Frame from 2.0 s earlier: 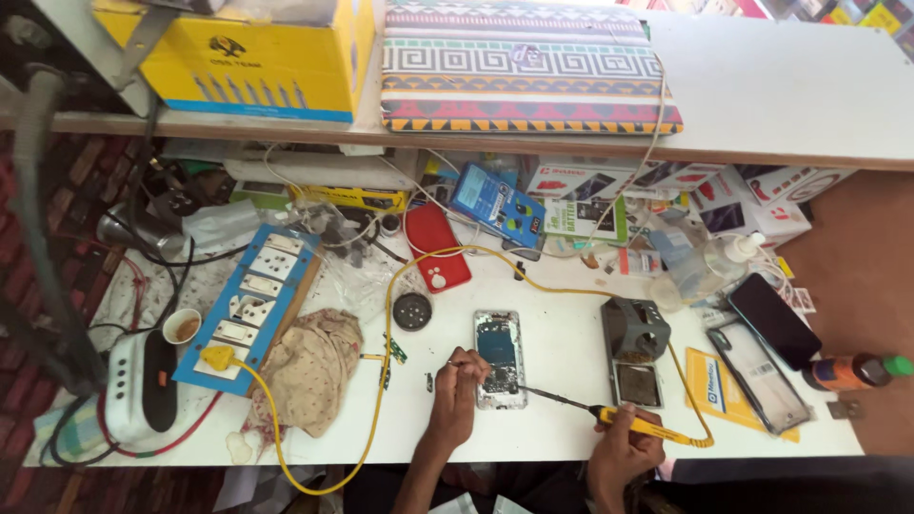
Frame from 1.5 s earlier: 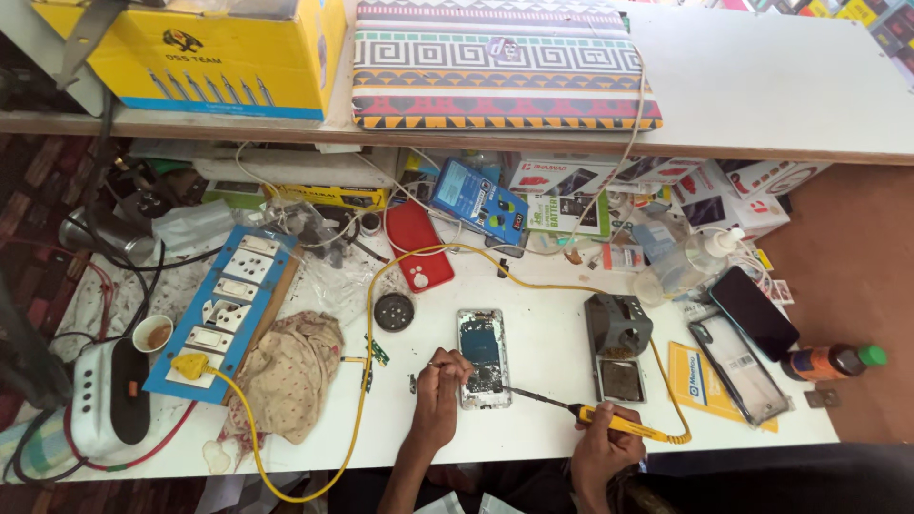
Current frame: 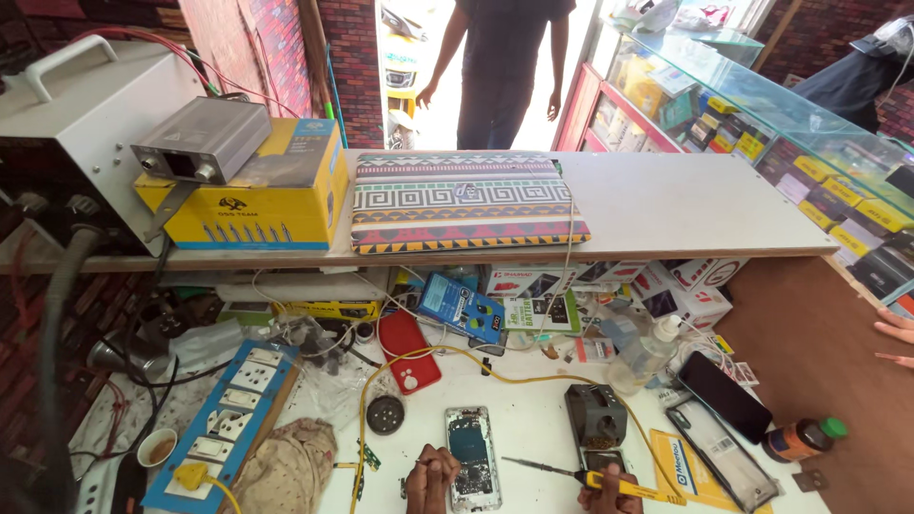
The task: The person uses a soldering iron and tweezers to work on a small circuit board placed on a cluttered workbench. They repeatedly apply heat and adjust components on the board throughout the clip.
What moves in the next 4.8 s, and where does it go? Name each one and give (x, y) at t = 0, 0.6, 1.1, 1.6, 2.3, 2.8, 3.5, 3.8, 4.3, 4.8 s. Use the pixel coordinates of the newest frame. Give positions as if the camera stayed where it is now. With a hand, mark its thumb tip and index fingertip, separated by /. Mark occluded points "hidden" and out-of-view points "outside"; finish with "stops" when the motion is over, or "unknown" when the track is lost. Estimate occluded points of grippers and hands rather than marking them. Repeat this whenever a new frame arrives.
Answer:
yellow soldering iron: (591, 478) (590, 488) (590, 482) (581, 476) (571, 469) stops
right hand: (612, 461)/(603, 465) (614, 461)/(606, 470) (612, 465)/(606, 469) (601, 465)/(599, 470) (586, 458)/(582, 462) (589, 460)/(581, 467) (589, 457)/(582, 464) (585, 453)/(579, 464) (574, 449)/(570, 465) (591, 452)/(577, 466)

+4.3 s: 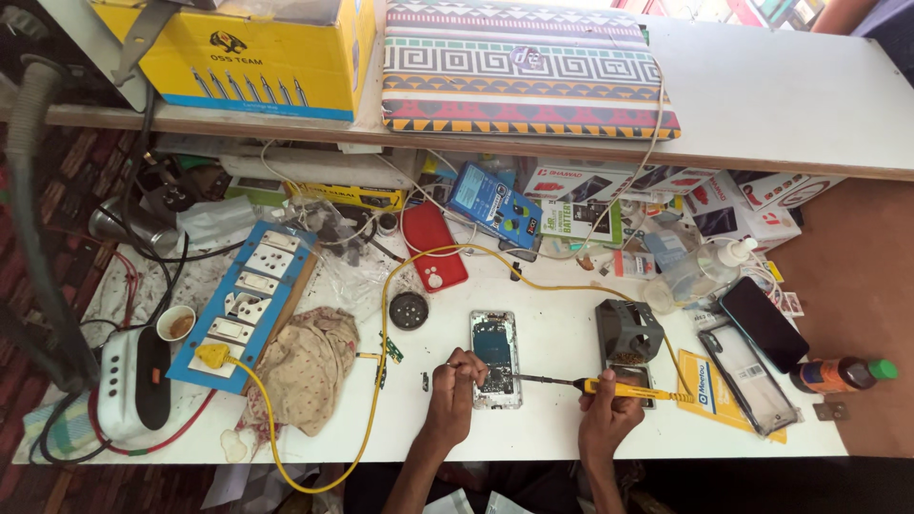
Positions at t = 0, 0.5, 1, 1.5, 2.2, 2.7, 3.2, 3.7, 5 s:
yellow soldering iron: (596, 387) (600, 389) (597, 391) (594, 386) (596, 388) (602, 399) (598, 406) (602, 406) (596, 400)
right hand: (609, 370)/(601, 384) (626, 374)/(607, 384) (621, 379)/(603, 387) (611, 371)/(600, 386) (619, 375)/(602, 389) (628, 387)/(608, 399) (625, 393)/(609, 401) (628, 394)/(609, 402) (619, 386)/(602, 392)

